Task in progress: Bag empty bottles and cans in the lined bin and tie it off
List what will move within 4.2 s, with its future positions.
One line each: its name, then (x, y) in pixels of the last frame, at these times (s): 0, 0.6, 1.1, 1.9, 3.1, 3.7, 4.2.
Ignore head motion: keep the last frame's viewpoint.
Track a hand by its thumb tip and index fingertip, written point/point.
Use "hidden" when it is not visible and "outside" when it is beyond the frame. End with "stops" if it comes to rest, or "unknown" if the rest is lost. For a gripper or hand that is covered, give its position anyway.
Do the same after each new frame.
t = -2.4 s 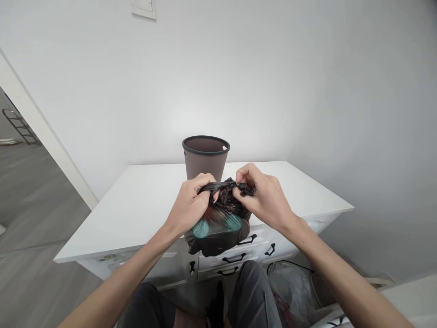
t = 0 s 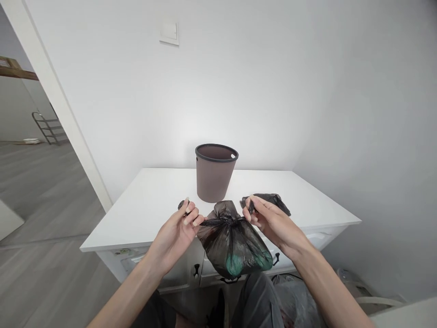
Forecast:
mauve waste bin with black rim: (215, 172) (215, 172) (215, 172) (215, 172) (215, 172) (215, 172) (206, 176)
dark trash bag filled with bottles and cans: (231, 244) (164, 313) (208, 319) (251, 293) (258, 178) stops
left hand: (192, 201)/(188, 212) (202, 209)/(193, 227) (202, 198)/(193, 217) (238, 200)/(234, 215) (186, 208)/(186, 214) (182, 211)/(184, 217) (181, 213)/(183, 219)
right hand: (248, 196)/(248, 210) (215, 268)/(215, 263) (206, 296)/(235, 295) (281, 309)/outside (248, 178)/(251, 181) (238, 175)/(238, 163) (219, 172)/(217, 165)

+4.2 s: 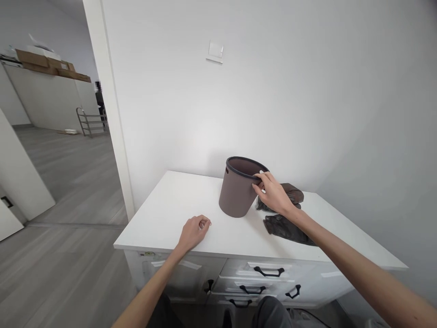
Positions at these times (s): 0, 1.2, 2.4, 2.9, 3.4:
mauve waste bin with black rim: (240, 187) (264, 185) stops
empty dark plastic bin liner: (287, 229) (284, 231) (260, 244) (247, 252) (288, 244)
left hand: (210, 221)/(210, 227) (214, 223)/(213, 230) (254, 222)/(247, 232) (205, 173)/(198, 172) (310, 240)/(293, 258)
right hand: (256, 185)/(253, 177) (273, 235)/(274, 243) (296, 238)/(290, 214) (291, 222)/(278, 224) (319, 199)/(299, 204)

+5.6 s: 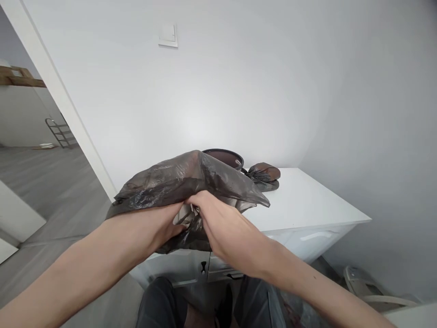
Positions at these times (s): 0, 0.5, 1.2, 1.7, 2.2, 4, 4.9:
mauve waste bin with black rim: (225, 160) (225, 160) (225, 160) (225, 160) (225, 160) (233, 199) (301, 193)
empty dark plastic bin liner: (191, 190) (174, 169) (208, 178) (204, 217) (205, 201) (235, 192) (304, 186)
right hand: (208, 226)/(179, 213) (189, 174)/(184, 172) (216, 178)/(213, 169) (199, 183)/(199, 185) (203, 188)/(200, 183) (249, 198)/(254, 197) (291, 200)/(294, 187)

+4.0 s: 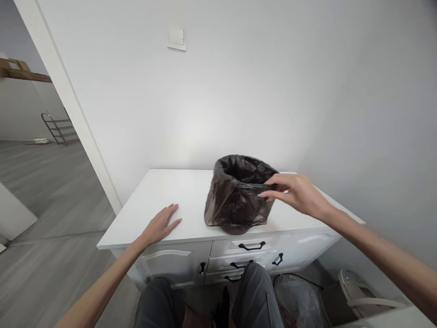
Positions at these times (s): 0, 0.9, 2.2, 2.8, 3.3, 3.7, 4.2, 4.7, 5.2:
mauve waste bin with black rim: (240, 197) (302, 195) stops
empty dark plastic bin liner: (240, 191) (304, 189) (308, 192) stops
right hand: (259, 196)/(260, 196) (292, 201)/(295, 189) (252, 208)/(252, 214) (252, 209)/(253, 214) (252, 209)/(252, 214) (252, 209)/(252, 214) (253, 210)/(252, 214) (252, 208)/(251, 212) (247, 190)/(253, 184)

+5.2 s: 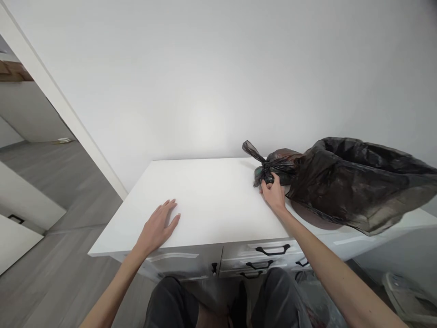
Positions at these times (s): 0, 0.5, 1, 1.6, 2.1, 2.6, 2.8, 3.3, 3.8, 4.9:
dark trash bag filled with bottles and cans: (279, 167) (272, 168) (252, 194) (222, 222) (231, 224) (221, 228) (226, 233) (224, 240) (233, 255) (224, 213)
left hand: (179, 216)/(177, 206) (179, 216)/(178, 207) (176, 219)/(177, 209) (205, 228)/(209, 223) (208, 222)/(209, 225) (179, 216)/(182, 208) (201, 226)/(204, 214) (169, 204)/(168, 196) (231, 296)/(245, 288) (206, 227)/(204, 201)
right hand: (263, 182)/(270, 173) (257, 185)/(261, 183) (229, 213)/(235, 213) (217, 254)/(228, 250) (231, 245)/(230, 227) (259, 234)/(263, 228) (245, 244)/(245, 226) (283, 284)/(270, 279) (264, 276)/(256, 278) (244, 222)/(242, 222)

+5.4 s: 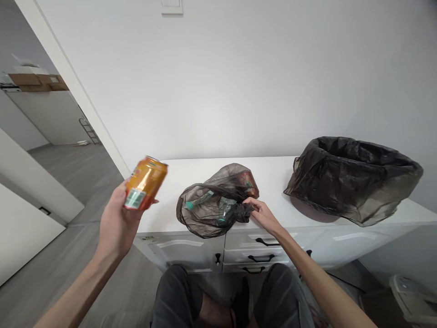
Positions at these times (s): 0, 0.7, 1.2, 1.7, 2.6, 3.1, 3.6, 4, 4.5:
dark trash bag filled with bottles and cans: (217, 200) (216, 203) (216, 204) (217, 201) (231, 197) (237, 195) (237, 193) (227, 197) (227, 201)
orange soda can: (145, 184) (157, 181) (161, 176) stops
orange soda can: (249, 183) (249, 183) (249, 183) (249, 183) (248, 184) (233, 187) (214, 190) (192, 194) (147, 190)
left hand: (121, 182)/(138, 177) (164, 186)/(162, 183) (170, 182)/(156, 176) (160, 183)/(145, 176) (243, 193)/(250, 182) (251, 184)/(253, 185) unknown
right hand: (244, 208)/(243, 209) (243, 211)/(241, 210) (242, 210)/(241, 209) (243, 208)/(243, 208) (263, 195)/(262, 199) (270, 190)/(265, 189) (273, 189)/(269, 192) (272, 195)/(273, 197) (269, 197)/(272, 199)

